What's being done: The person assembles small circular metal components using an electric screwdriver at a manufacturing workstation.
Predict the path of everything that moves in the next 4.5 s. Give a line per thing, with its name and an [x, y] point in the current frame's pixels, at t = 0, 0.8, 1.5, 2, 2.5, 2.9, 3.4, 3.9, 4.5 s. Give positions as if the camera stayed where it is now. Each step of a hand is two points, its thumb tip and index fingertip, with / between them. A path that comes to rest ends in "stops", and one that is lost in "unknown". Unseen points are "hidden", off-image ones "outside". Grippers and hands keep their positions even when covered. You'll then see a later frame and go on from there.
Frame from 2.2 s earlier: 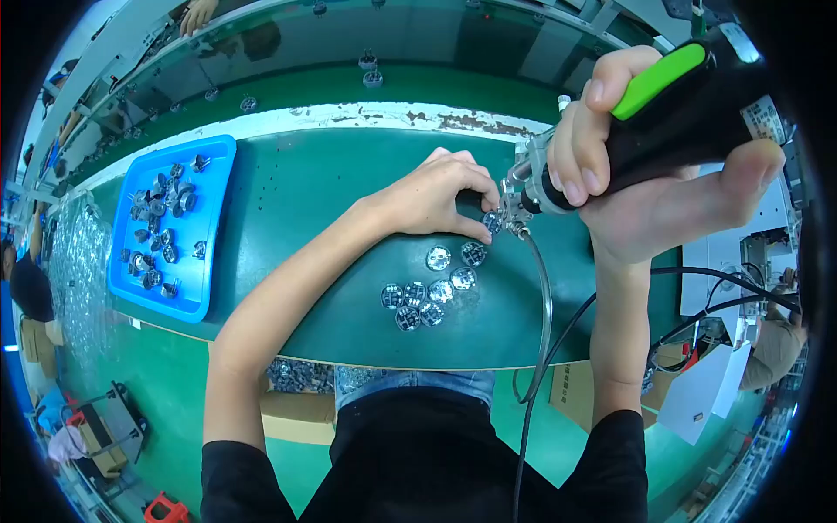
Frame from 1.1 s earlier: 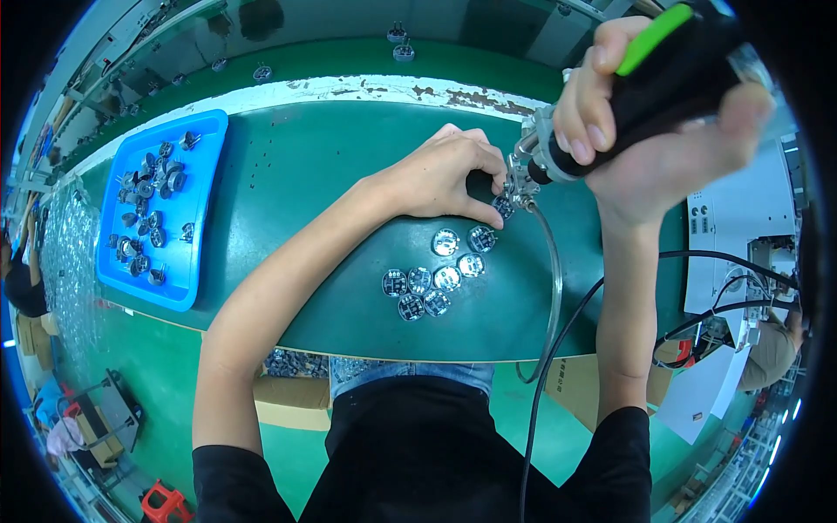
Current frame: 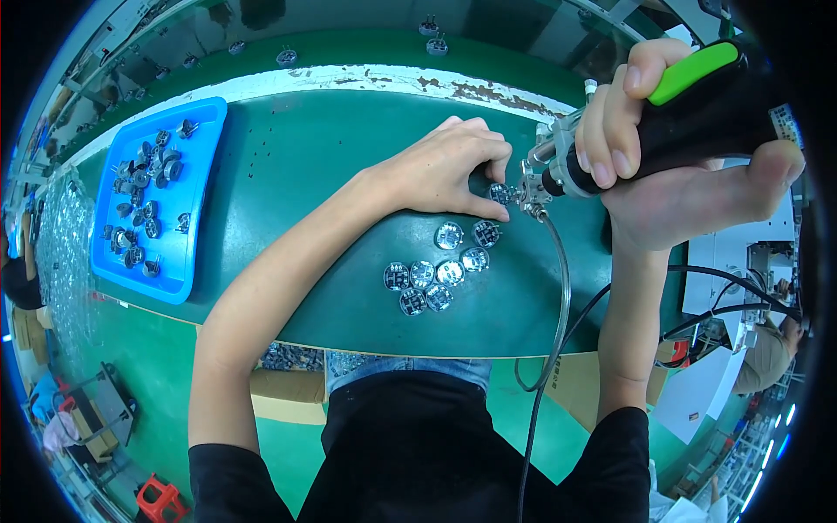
black and green electric screwdriver: [667, 128] [696, 126] [721, 126] [709, 126] [662, 106] [648, 103] [663, 115] [665, 115] [646, 104]
round metal component: [499, 194] [494, 195] [478, 226] stops
round metal component: [437, 46] [437, 46] [472, 50] [507, 186] [501, 188] [498, 189] [495, 189] [491, 182] [488, 184]

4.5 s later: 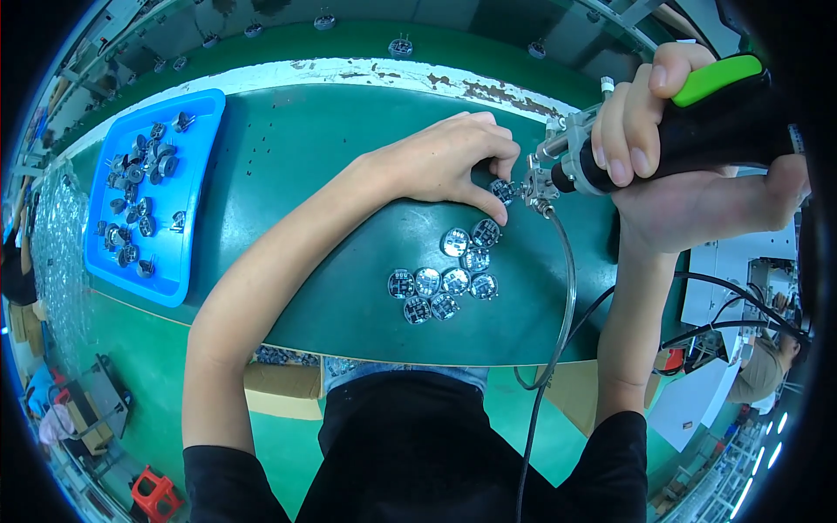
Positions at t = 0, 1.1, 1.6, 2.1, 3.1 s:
black and green electric screwdriver: [680, 133] [753, 174] [743, 170] [694, 141] [667, 119]
round metal component: [501, 192] [488, 213] stops
round metal component: [400, 47] [435, 47] [497, 105] [527, 204] [527, 205]
left hand: [498, 220]/[493, 173] [451, 59]/[414, 39] [483, 117]/[480, 92] [501, 221]/[508, 193] [507, 223]/[507, 185]

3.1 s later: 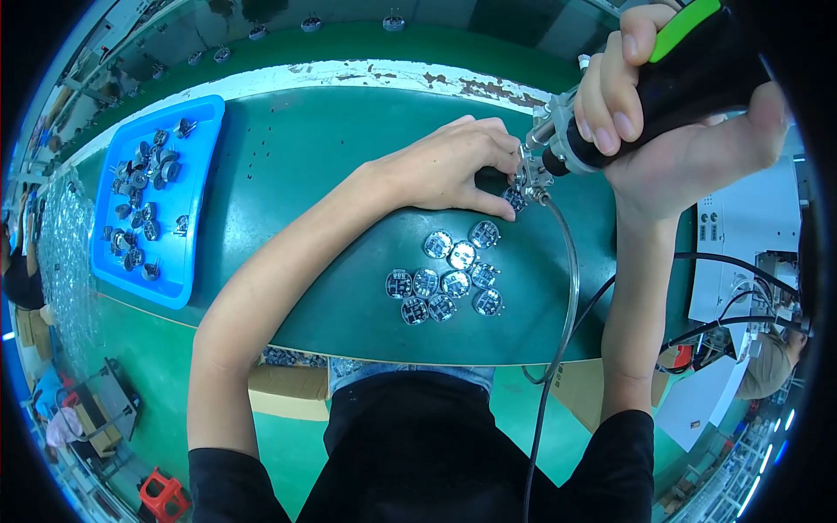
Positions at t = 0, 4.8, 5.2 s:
black and green electric screwdriver: [657, 101] [666, 99] [704, 140]
round metal component: [515, 197] [456, 218] [456, 218]

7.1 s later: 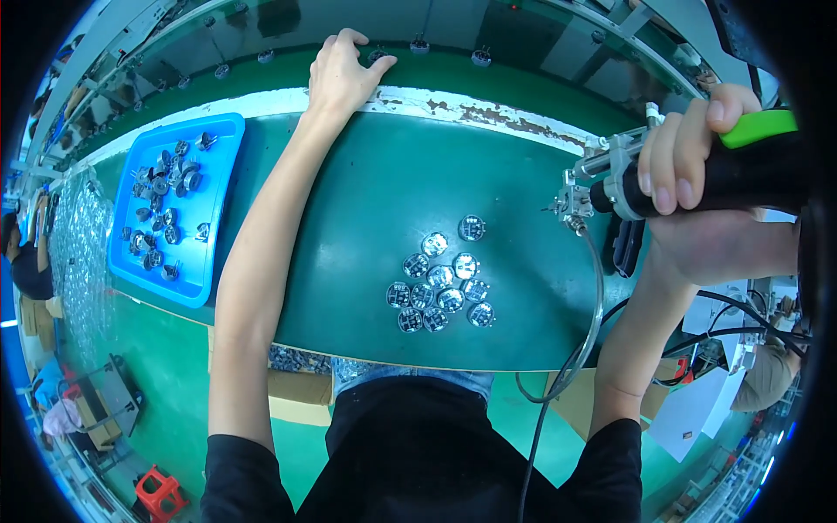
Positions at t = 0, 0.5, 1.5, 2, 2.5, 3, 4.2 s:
black and green electric screwdriver: [706, 173] [709, 173] [641, 146] [622, 130] [691, 195] [633, 158] [717, 185]
round metal component: [378, 59] [497, 138] [512, 217] [514, 217] [502, 216] [504, 210] [479, 248]
left hand: [395, 59]/[363, 52] [493, 154]/[490, 130] [504, 235]/[506, 209] [504, 236]/[508, 209] [497, 243]/[489, 200] [505, 236]/[484, 195] [457, 86]/[416, 68]

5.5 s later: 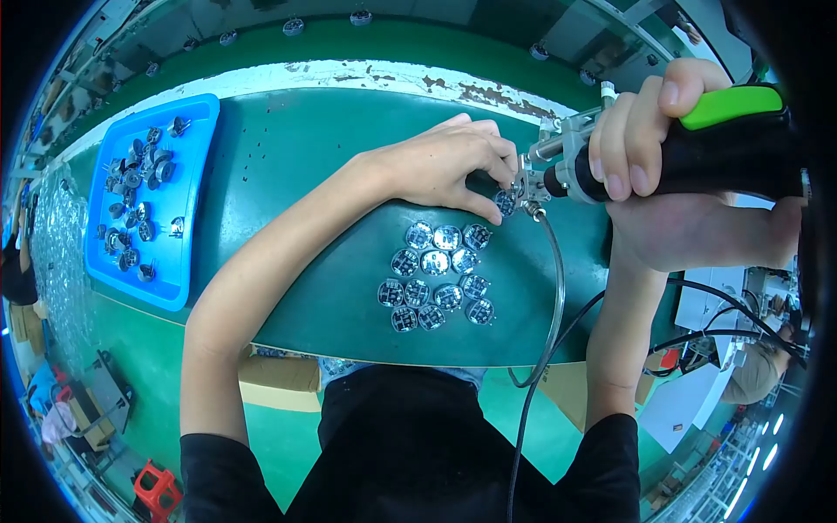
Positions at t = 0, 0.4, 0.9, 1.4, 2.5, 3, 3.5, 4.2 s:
black and green electric screwdriver: [680, 157] [667, 150] [713, 203] [687, 160] [726, 205] [729, 181] [730, 188] [683, 158]
round metal component: [505, 201] [501, 200] [501, 201] [494, 194] [477, 208] [475, 232] stops
round metal component: hidden hidden hidden hidden [346, 21] [360, 23] [483, 131] [507, 199]
left hand: [492, 226]/[495, 195] [491, 223]/[495, 196] [492, 228]/[487, 186] [491, 225]/[482, 176] [478, 233]/[475, 191] [385, 30]/[345, 19] [482, 145]/[480, 120] [494, 219]/[496, 190]

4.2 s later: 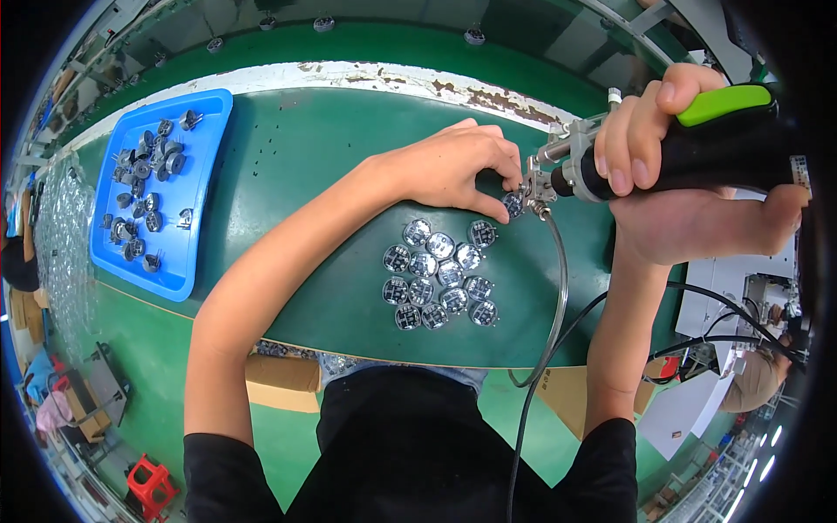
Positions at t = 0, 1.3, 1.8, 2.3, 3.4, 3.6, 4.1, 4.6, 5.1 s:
black and green electric screwdriver: [680, 157] [678, 156] [708, 188] hidden [725, 204] stops
left hand: [499, 222]/[502, 194] [500, 220]/[488, 178] [498, 220]/[489, 178] [520, 213]/[528, 201] [520, 210]/[519, 198] [520, 208]/[516, 196] [524, 208]/[514, 197] stops

